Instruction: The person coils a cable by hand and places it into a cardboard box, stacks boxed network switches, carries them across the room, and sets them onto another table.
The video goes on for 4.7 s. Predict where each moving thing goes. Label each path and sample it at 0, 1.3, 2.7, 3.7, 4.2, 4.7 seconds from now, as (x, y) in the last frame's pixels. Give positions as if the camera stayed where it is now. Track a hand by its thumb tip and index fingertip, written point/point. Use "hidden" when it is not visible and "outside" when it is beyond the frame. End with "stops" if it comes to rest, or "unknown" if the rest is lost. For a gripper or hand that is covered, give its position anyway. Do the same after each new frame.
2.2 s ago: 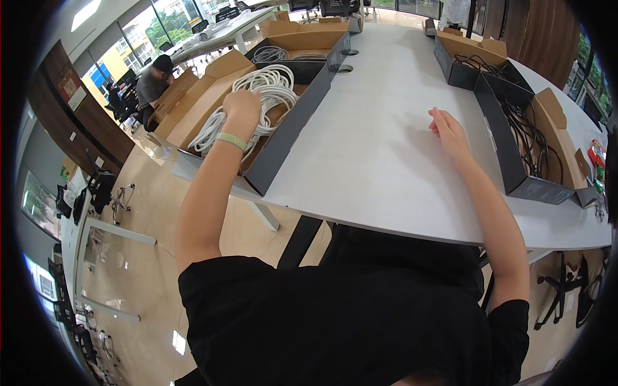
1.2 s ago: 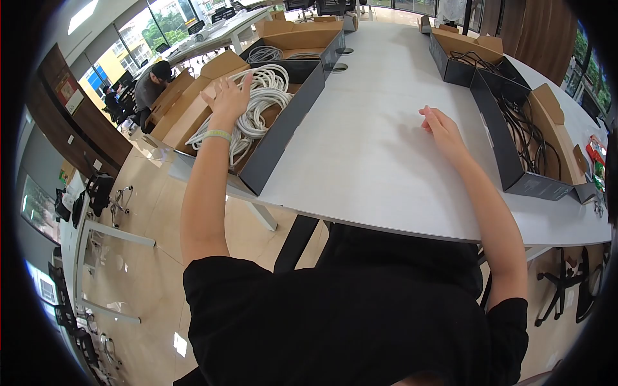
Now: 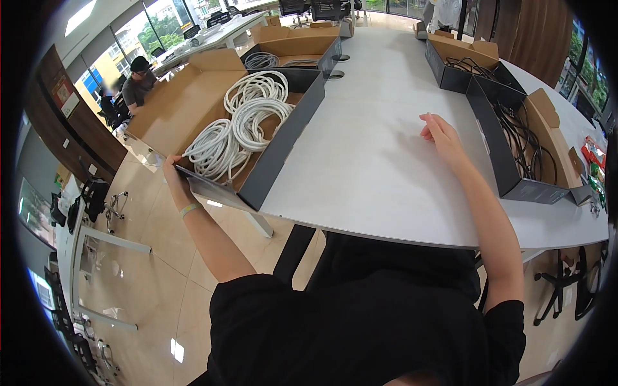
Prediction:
TP-Link switch box with white cables: (246, 130) (402, 156) (421, 160) (420, 153) stops
left hand: (176, 156)/(178, 156) (266, 75)/(307, 79) (309, 150)/(313, 122) (300, 148)/(301, 173) (302, 152)/(301, 171) (302, 157)/(299, 170)
right hand: (428, 115)/(419, 122) (481, 101)/(469, 94) (505, 194)/(503, 168) (502, 210)/(506, 185) (499, 211)/(507, 183) (491, 220)/(505, 183)

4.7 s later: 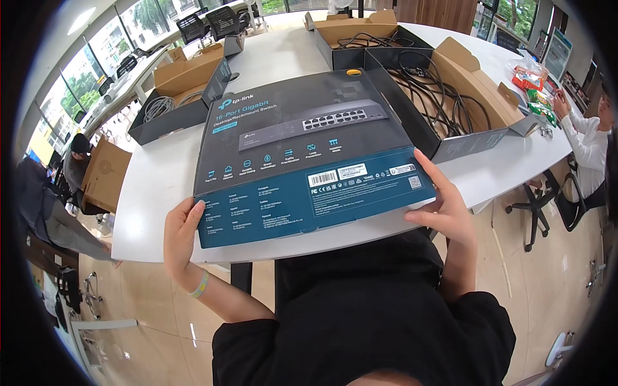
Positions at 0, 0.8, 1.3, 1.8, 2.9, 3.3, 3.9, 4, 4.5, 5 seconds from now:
TP-Link switch box with white cables: (309, 157) (310, 155) (304, 149) (326, 151) (328, 141) (328, 136) (334, 131) (332, 132) (331, 130) (310, 137)
TP-Link switch box with black cables: (442, 103) (442, 103) (442, 103) (442, 103) (442, 103) (442, 103) (442, 103) (461, 99) (471, 118) (451, 112)
left hand: (200, 202)/(205, 213) (214, 236)/(210, 199) (227, 222)/(211, 196) (234, 214)/(197, 172) (271, 195)/(207, 161) (267, 189)/(206, 162) (284, 185)/(247, 150) stops
right hand: (415, 199)/(419, 154) (402, 211)/(414, 153) (395, 202)/(404, 155) (411, 203)/(457, 130) (428, 147)/(465, 116) (406, 154)/(451, 122) (430, 150)/(453, 134) (434, 152)/(457, 145) (493, 166)/(500, 180) (524, 229)/(531, 234)

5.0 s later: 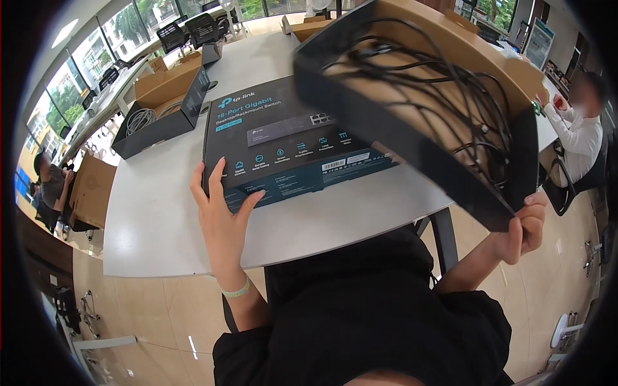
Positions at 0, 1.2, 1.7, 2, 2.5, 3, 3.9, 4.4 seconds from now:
TP-Link switch box with black cables: (425, 111) (311, 139) (307, 130) (305, 126) (307, 120) (314, 150) (343, 165) (344, 164)
left hand: (260, 193)/(222, 163) (187, 87)/(216, 83) (177, 86)/(209, 72) (169, 95)/(193, 84) (198, 108)/(195, 95) (113, 231)/(138, 148) (199, 242)/(188, 236) (207, 244)/(195, 226)
right hand: (510, 223)/(518, 227) (380, 24)/(359, 34) (393, 30)/(371, 37) (399, 29)/(381, 32) (383, 52)/(380, 42) (451, 36)/(416, 29) (459, 180)/(458, 173) (446, 174)/(446, 164)

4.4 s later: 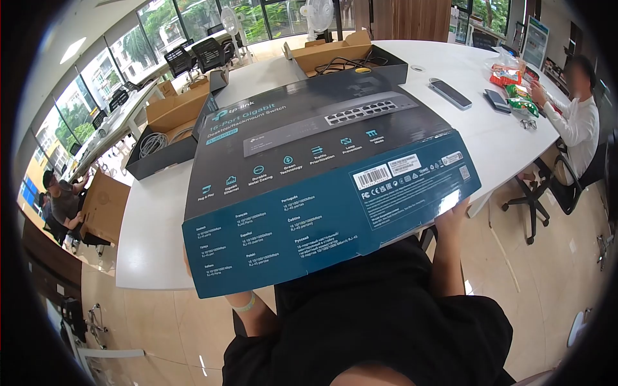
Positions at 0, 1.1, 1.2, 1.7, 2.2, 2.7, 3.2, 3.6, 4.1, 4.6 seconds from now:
TP-Link switch box with white cables: hidden hidden hidden hidden hidden (316, 200) (316, 200) (315, 197) (302, 179) (284, 154)
TP-Link switch box with black cables: (323, 174) (316, 168) (315, 167) (316, 162) (311, 160) (309, 150) (310, 142) (300, 135) (283, 125) (271, 108)
left hand: (219, 253)/(208, 238) (196, 270)/(203, 233) (198, 267)/(194, 222) (212, 258)/(184, 209) (235, 239)/(195, 202) (244, 226)/(194, 202) (235, 213)/(214, 196) (224, 205)/(216, 196) (224, 190)/(211, 188) (241, 172)/(211, 156)
right hand: (441, 184)/(441, 174) (460, 178)/(441, 160) (452, 177)/(440, 157) (382, 212)/(443, 156) (354, 215)/(346, 173) (351, 185)/(337, 165) (390, 161)/(447, 113) (382, 159)/(407, 126) (353, 136)/(374, 110) (334, 109)/(350, 90)

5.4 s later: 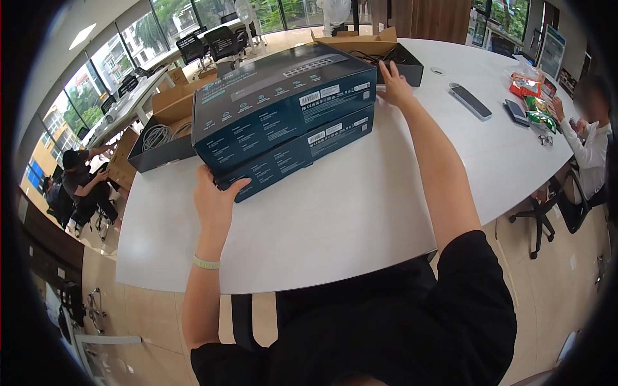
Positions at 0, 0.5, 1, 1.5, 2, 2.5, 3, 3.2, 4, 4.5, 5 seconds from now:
TP-Link switch box with white cables: (293, 154) (295, 153) (301, 146) (300, 139) (283, 154) (278, 177) (289, 164) (303, 158) (315, 131) (231, 148) (231, 148)
TP-Link switch box with black cables: (284, 106) (284, 106) (292, 97) (298, 91) (289, 98) (287, 115) (293, 103) (301, 101) (306, 86) (294, 83) (294, 83)
TP-Link switch box with black cables: (379, 58) (386, 63) (408, 74) (419, 77) (421, 84) (428, 96) (438, 120) (448, 135) (457, 167) (474, 207) (475, 213)
left hand: (247, 179)/(217, 167) (249, 175)/(219, 166) (246, 160)/(220, 147) (237, 147)/(217, 141) (236, 151)/(191, 126) (235, 157)/(186, 127) (245, 158)/(192, 136) (256, 153)/(199, 136) (255, 131)/(206, 126) (391, 96)/(384, 110) (370, 114)/(367, 92)
right hand: (379, 95)/(381, 60) (387, 85)/(394, 69) (410, 94)/(420, 82) (426, 91)/(434, 87) (434, 101)/(443, 97) (458, 101)/(468, 112) (489, 114)/(495, 130) (492, 142)/(496, 159) (514, 164)/(503, 149) (531, 212)/(520, 181) (521, 186)/(517, 173)

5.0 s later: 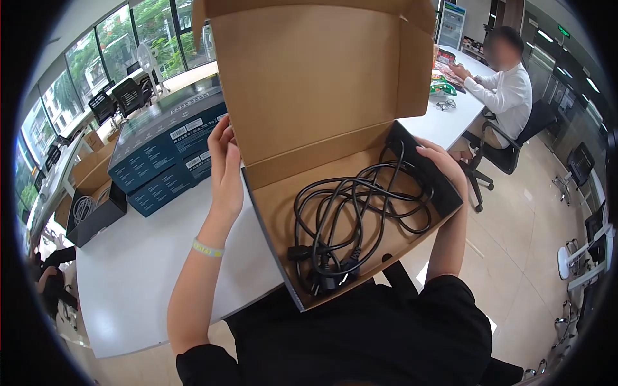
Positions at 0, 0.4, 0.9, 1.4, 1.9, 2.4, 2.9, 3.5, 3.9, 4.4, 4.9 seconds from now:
TP-Link switch box with black cables: (343, 198) (264, 207) (240, 223) (246, 247) (232, 227) (236, 231) (235, 231) (234, 228) (224, 215) (236, 215) (235, 215)
left hand: (224, 142)/(227, 122) (177, 238)/(164, 210) (127, 275)/(144, 239) (221, 356)/(180, 276) (190, 291)/(150, 258) (184, 326)/(151, 281) (183, 315)/(158, 285) (199, 311)/(157, 275) (187, 294)/(168, 271) (207, 293)/(161, 263) (199, 284)/(154, 269)
right hand: (419, 154)/(413, 144) (338, 147)/(328, 129) (362, 144)/(333, 141) (392, 269)/(364, 198) (345, 238)/(337, 175) (365, 210)/(352, 191) (364, 203)/(351, 179) (344, 235)/(339, 174) (315, 221)/(342, 160) (302, 238)/(372, 164) (299, 240)/(359, 163)

